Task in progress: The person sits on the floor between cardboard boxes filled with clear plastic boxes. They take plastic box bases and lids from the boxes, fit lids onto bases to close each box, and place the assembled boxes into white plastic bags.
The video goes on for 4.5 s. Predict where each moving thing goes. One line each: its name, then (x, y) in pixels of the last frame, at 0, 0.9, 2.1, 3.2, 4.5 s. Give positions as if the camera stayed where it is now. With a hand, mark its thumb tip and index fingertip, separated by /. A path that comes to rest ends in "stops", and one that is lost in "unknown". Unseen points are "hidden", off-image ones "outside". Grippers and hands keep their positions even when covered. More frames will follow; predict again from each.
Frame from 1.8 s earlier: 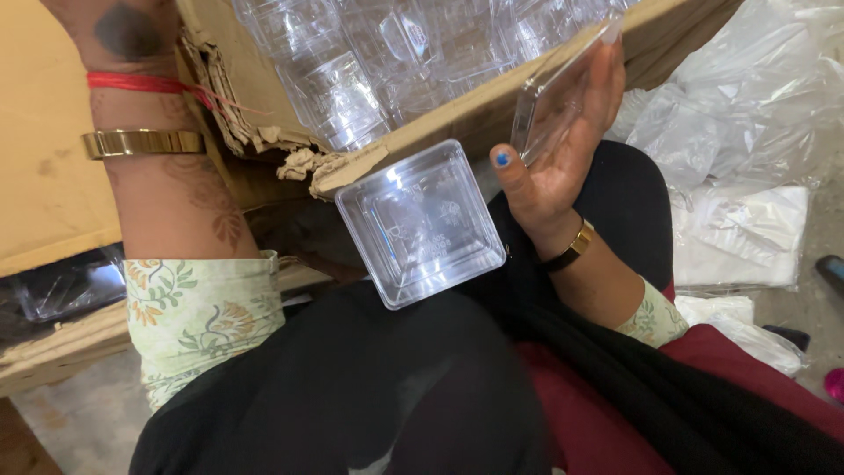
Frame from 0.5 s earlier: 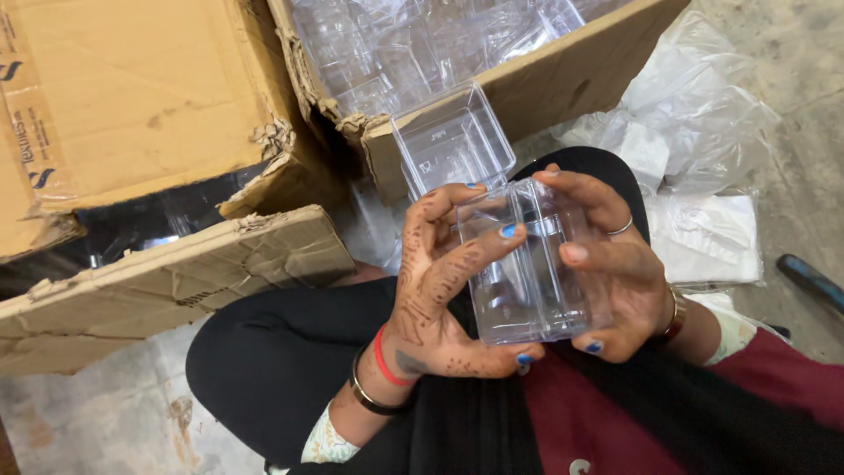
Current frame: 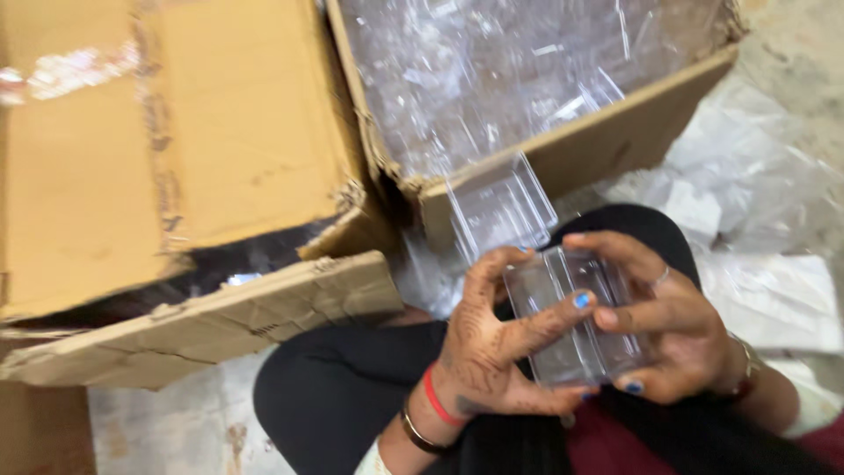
clear plastic lid: (604, 313) (635, 337) (504, 230) (518, 231) (518, 231)
clear plastic box base: (554, 321) (621, 308) (503, 223) (517, 221) (517, 221)
bunch of white plastic bags: (429, 280) (429, 280) hidden (455, 305) (477, 390)
left hand: (586, 395)/(581, 307) (624, 384)/(589, 284) (520, 280)/(479, 226) (465, 325)/(441, 310) (442, 423)/(435, 387)
right hand: (624, 382)/(601, 322) (698, 354)/(663, 272) (537, 269)/(543, 205) (581, 214)/(553, 206) outside/(541, 404)

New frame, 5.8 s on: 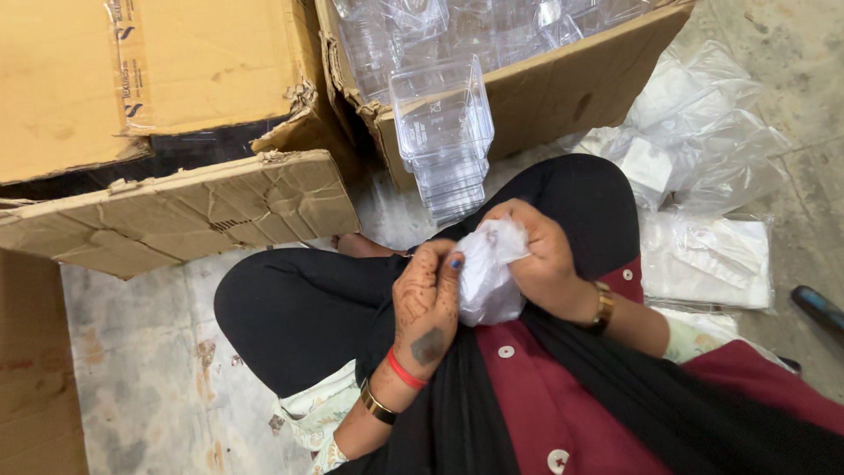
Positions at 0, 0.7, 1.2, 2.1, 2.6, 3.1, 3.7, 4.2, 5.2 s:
bunch of white plastic bags: (488, 273) (485, 292) (501, 260) (526, 217) (489, 273) (629, 211) (568, 234) (537, 251) (524, 248)
left hand: (457, 254)/(457, 254) (390, 272)/(407, 270) (397, 240)/(399, 222) (434, 225)/(428, 177) (409, 231)/(417, 233) (463, 219)/(432, 183) (547, 227)/(535, 209) (508, 221)/(506, 221) (411, 168)/(423, 171)
right hand: (493, 240)/(486, 234) (517, 257)/(512, 268) (518, 213)/(519, 200) (548, 230)/(537, 220) (529, 288)/(490, 244) (681, 164)/(682, 164) (581, 208)/(563, 198) (549, 216)/(539, 215) (545, 189)/(534, 184)

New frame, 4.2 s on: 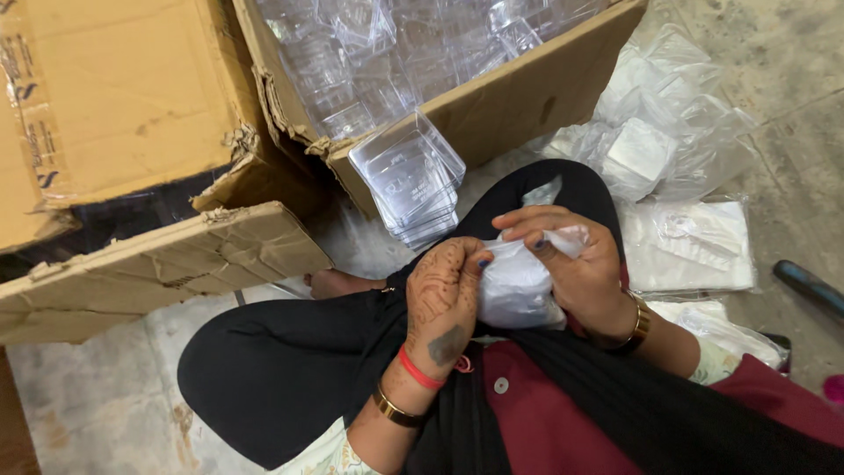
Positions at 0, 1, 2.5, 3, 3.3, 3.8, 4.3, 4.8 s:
bunch of white plastic bags: (518, 281) (504, 286) (449, 189) (447, 172) (447, 230) (442, 196) (545, 166) (460, 235)
left hand: (484, 252)/(482, 251) (369, 219)/(383, 219) (361, 147)/(351, 124) (352, 170)/(359, 143) (368, 164)/(364, 130) (372, 164)/(378, 145) (270, 252)/(327, 228) (341, 260)/(379, 236)
right hand: (526, 242)/(515, 241) (518, 215)/(507, 207) (478, 110)/(468, 77) (487, 164)/(459, 137) (478, 154)/(465, 146) (453, 192)/(448, 163) (587, 177)/(576, 177) (472, 293)/(471, 194)

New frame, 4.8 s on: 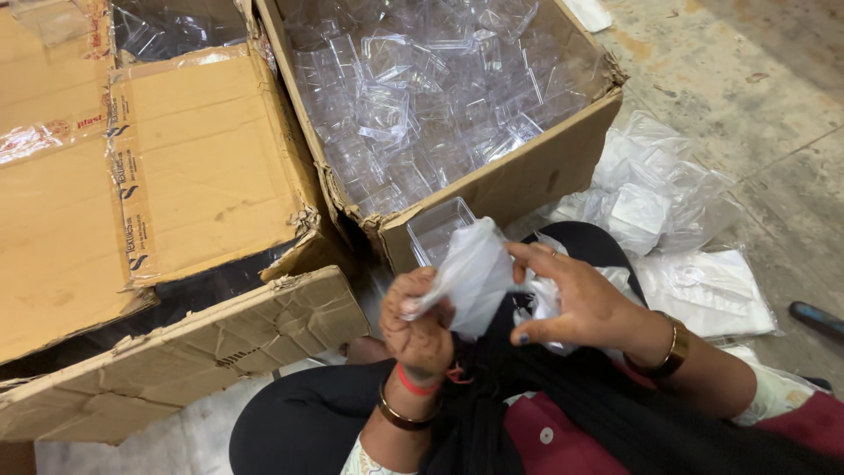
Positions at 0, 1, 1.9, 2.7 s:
bunch of white plastic bags: (508, 284) (625, 250) (558, 290) (550, 301)
left hand: (411, 309)/(436, 290) (290, 297)/(302, 283) (560, 335)/(537, 280) (546, 319)/(509, 270)
right hand: (522, 339)/(508, 250) (661, 178)/(666, 195) (558, 297)/(552, 253) (551, 290)/(546, 283)

